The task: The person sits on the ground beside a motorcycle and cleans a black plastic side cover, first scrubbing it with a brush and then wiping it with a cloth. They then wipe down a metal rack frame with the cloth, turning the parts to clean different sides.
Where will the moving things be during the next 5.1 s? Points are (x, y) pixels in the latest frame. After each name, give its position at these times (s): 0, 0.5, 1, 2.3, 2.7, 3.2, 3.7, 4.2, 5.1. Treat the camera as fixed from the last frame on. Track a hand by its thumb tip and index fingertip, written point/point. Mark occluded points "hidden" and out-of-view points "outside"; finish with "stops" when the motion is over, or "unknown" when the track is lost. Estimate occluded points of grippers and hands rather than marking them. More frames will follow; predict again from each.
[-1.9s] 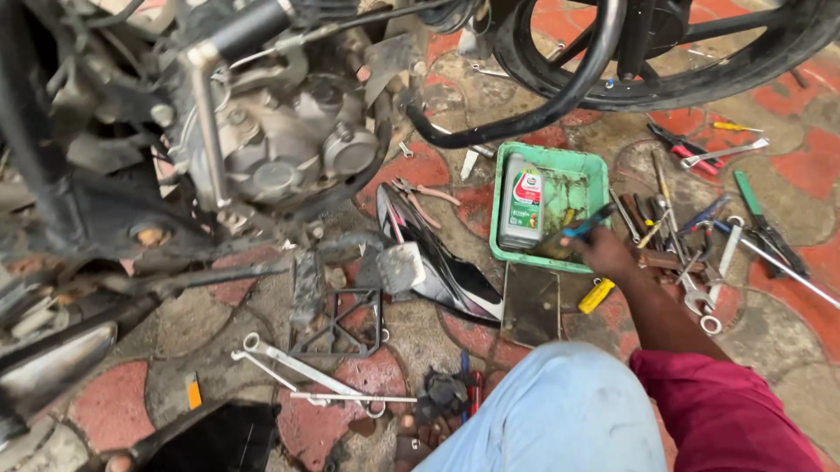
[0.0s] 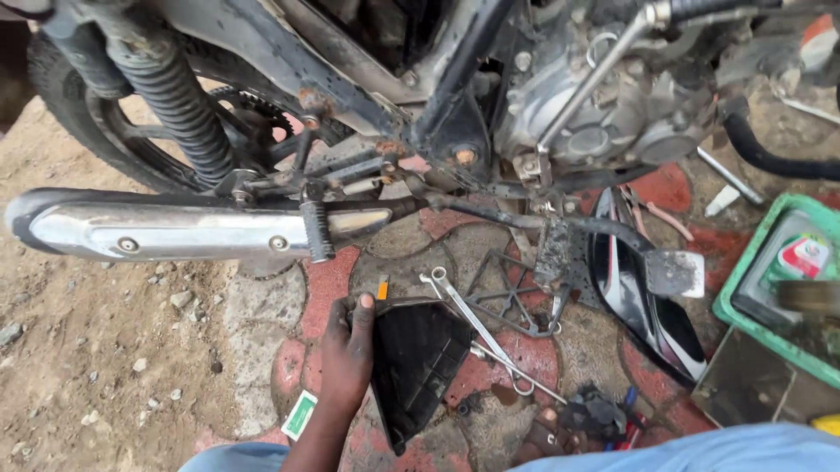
black plastic side cover: (415, 367) (406, 356) (417, 346) (432, 332) (390, 329) (389, 354) (396, 366) (397, 378) (422, 395)
blue-handled paintbrush: hidden hidden hidden (416, 397) (429, 380) (474, 345) (438, 388) (470, 332) (456, 372)
left hand: (367, 299)/(369, 304) (352, 281)/(360, 278) (351, 278)/(355, 281) (360, 308)/(362, 304) (319, 299)/(323, 301) (343, 294)/(332, 309) (377, 303)/(354, 307) (382, 305)/(359, 303) (383, 298)/(370, 297)

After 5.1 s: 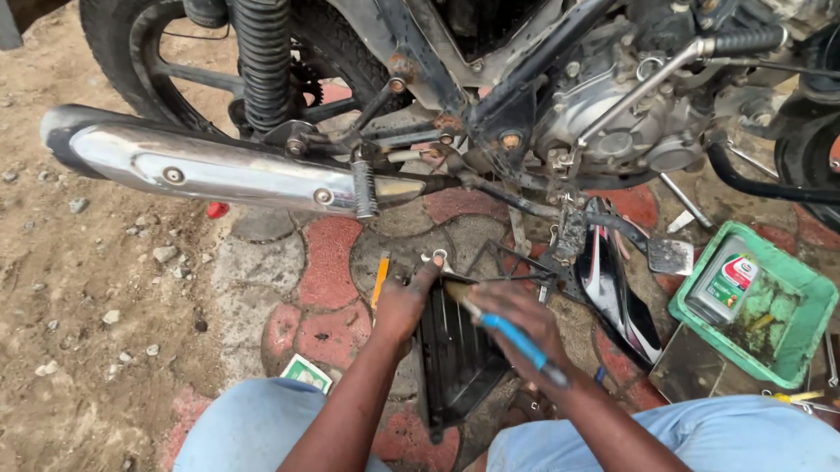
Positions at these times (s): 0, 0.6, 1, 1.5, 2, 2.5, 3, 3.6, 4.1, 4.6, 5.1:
black plastic side cover: (457, 354) (459, 332) (444, 322) (455, 339) (446, 353) (440, 349) (434, 343) (439, 350) (439, 345) (438, 362) (435, 355)
blue-handled paintbrush: (501, 328) (487, 330) (482, 318) (462, 320) (456, 353) (448, 331) (461, 328) (464, 348) (473, 341) (450, 336) (480, 332)
left hand: (435, 263)/(408, 265) (422, 258)/(422, 267) (412, 252)/(412, 260) (432, 254)/(411, 276) (435, 266)/(406, 285) (426, 264)/(398, 281) (420, 261)/(400, 275) (421, 262)/(400, 288) (423, 264)/(401, 282) (435, 272)/(405, 285) (426, 271)/(398, 289)
right hand: (477, 332)/(468, 313) (473, 334)/(473, 332) (473, 327)/(476, 334) (483, 318)/(471, 290) (474, 335)/(463, 309) (468, 331)/(470, 308) (474, 325)/(474, 301) (471, 326)/(470, 301) (475, 334)/(477, 304) (471, 328)/(465, 297) (486, 333)/(478, 300)

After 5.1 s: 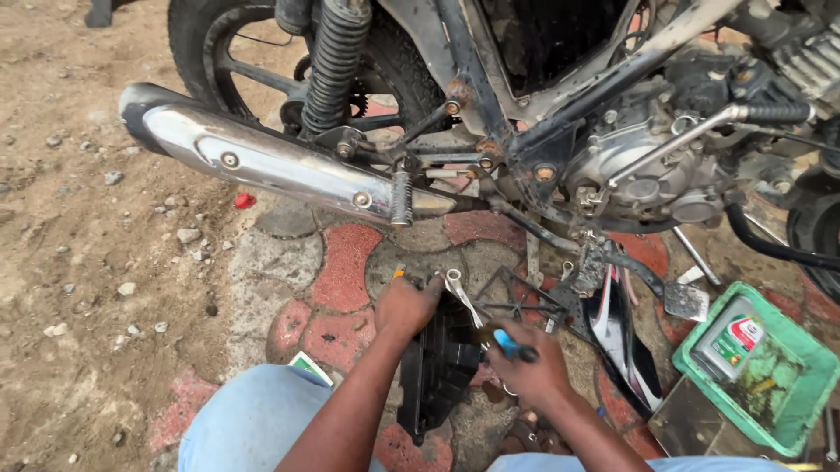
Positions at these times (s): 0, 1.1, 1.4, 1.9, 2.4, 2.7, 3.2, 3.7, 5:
black plastic side cover: (440, 364) (517, 299) (433, 323) (421, 293) (432, 286) (475, 301) (483, 311) (473, 309) (470, 301)
blue-handled paintbrush: (504, 341) (615, 390) stops
grey cloth rag: hidden (550, 424) (552, 353) (558, 345) (503, 358) (450, 329) (464, 348) (437, 341) (447, 322)
left hand: (443, 281)/(411, 295) (516, 348)/(522, 307) (384, 253)/(389, 259) (348, 248)/(373, 235) (359, 254)/(372, 244) (414, 265)/(424, 261) (408, 267)/(422, 262) (402, 262)/(414, 265) (392, 263)/(414, 262)
right hand: (493, 350)/(489, 317) (552, 405)/(566, 399) (550, 366)/(554, 346) (556, 358)/(562, 343) (510, 368)/(512, 350) (407, 374)/(430, 313) (410, 400)/(445, 307) (421, 381)/(418, 342) (416, 366)/(413, 317)

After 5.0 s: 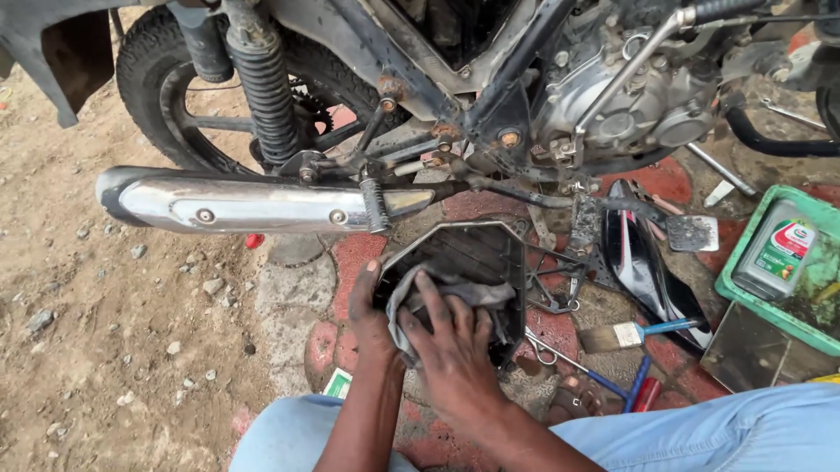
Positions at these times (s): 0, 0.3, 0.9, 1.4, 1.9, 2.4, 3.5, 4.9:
black plastic side cover: (459, 278) (458, 282) (427, 271) (458, 283) (452, 286) (427, 277) (455, 291) (477, 341)
grey cloth rag: (444, 304) (452, 321) (456, 322) (450, 345) (443, 348) (433, 354) (418, 368) (445, 290)
left hand: (370, 264)/(397, 255) (374, 262)/(394, 249) (348, 263)/(363, 242) (389, 277)/(397, 256) (382, 271)/(389, 250) (348, 270)/(360, 250) (379, 272)/(385, 249) (427, 252)/(433, 266)
right hand: (425, 353)/(407, 308) (477, 335)/(469, 323) (440, 372)/(444, 315) (455, 367)/(459, 335) (461, 367)/(459, 337) (450, 357)/(440, 329) (424, 379)/(426, 321) (449, 291)/(442, 263)

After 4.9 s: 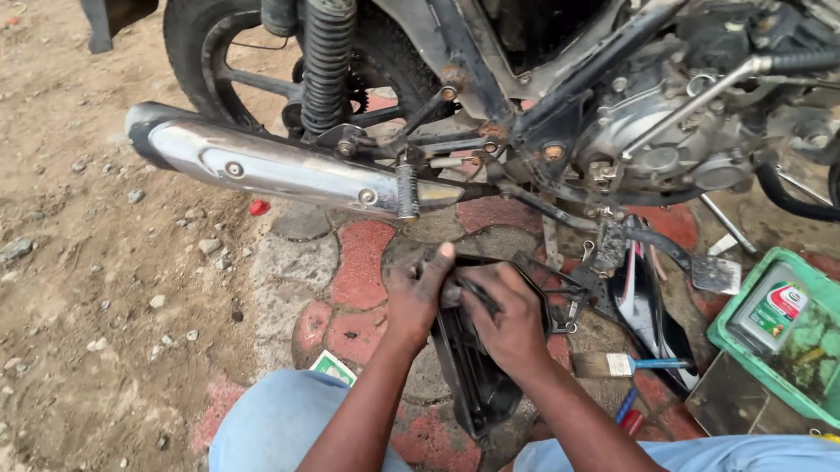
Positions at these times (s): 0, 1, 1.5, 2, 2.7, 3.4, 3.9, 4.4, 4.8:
black plastic side cover: (483, 347) (470, 347) (454, 321) (449, 326) (440, 324) (461, 345) (448, 335) (457, 336) (455, 343)
grey cloth rag: (462, 291) (442, 283) (458, 344) (439, 354) (451, 297) (455, 404) (451, 375) (469, 370) (487, 370)
left hand: (449, 250)/(449, 267) (430, 245)/(431, 267) (420, 242)/(420, 261) (400, 246)/(396, 271) (402, 243)/(405, 257) (444, 262)/(440, 267) (432, 250)/(430, 259) (436, 255)/(434, 265) (442, 257)/(439, 260)
right hand: (465, 293)/(464, 263) (455, 291)/(447, 269) (464, 352)/(458, 334) (450, 370)/(449, 360) (431, 362)/(441, 325) (469, 445)/(470, 420) (464, 428)/(443, 382) (463, 432)/(460, 383) (484, 350)/(490, 340)

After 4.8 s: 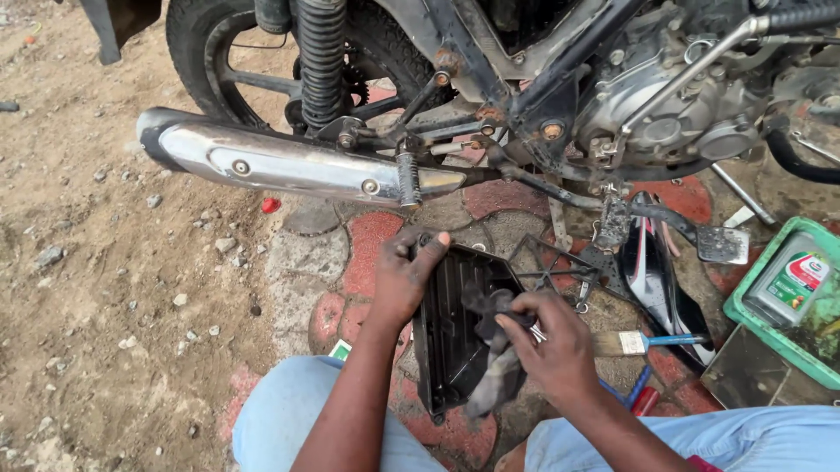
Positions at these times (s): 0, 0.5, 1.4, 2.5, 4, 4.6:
black plastic side cover: (462, 321) (474, 315) (487, 297) (457, 329) (567, 295) (550, 271)
grey cloth rag: (496, 347) (483, 337) (502, 308) (542, 335) (563, 328) (539, 325)
left hand: (446, 236)/(444, 240) (452, 235)/(446, 242) (454, 234)/(450, 246) (420, 238)/(427, 247) (548, 352)/(531, 266) (527, 319)/(517, 252)
right hand: (493, 328)/(499, 318) (495, 400)/(469, 363) (505, 374)/(483, 330) (555, 314)/(555, 296) (545, 299)/(546, 291) (538, 296)/(538, 278)

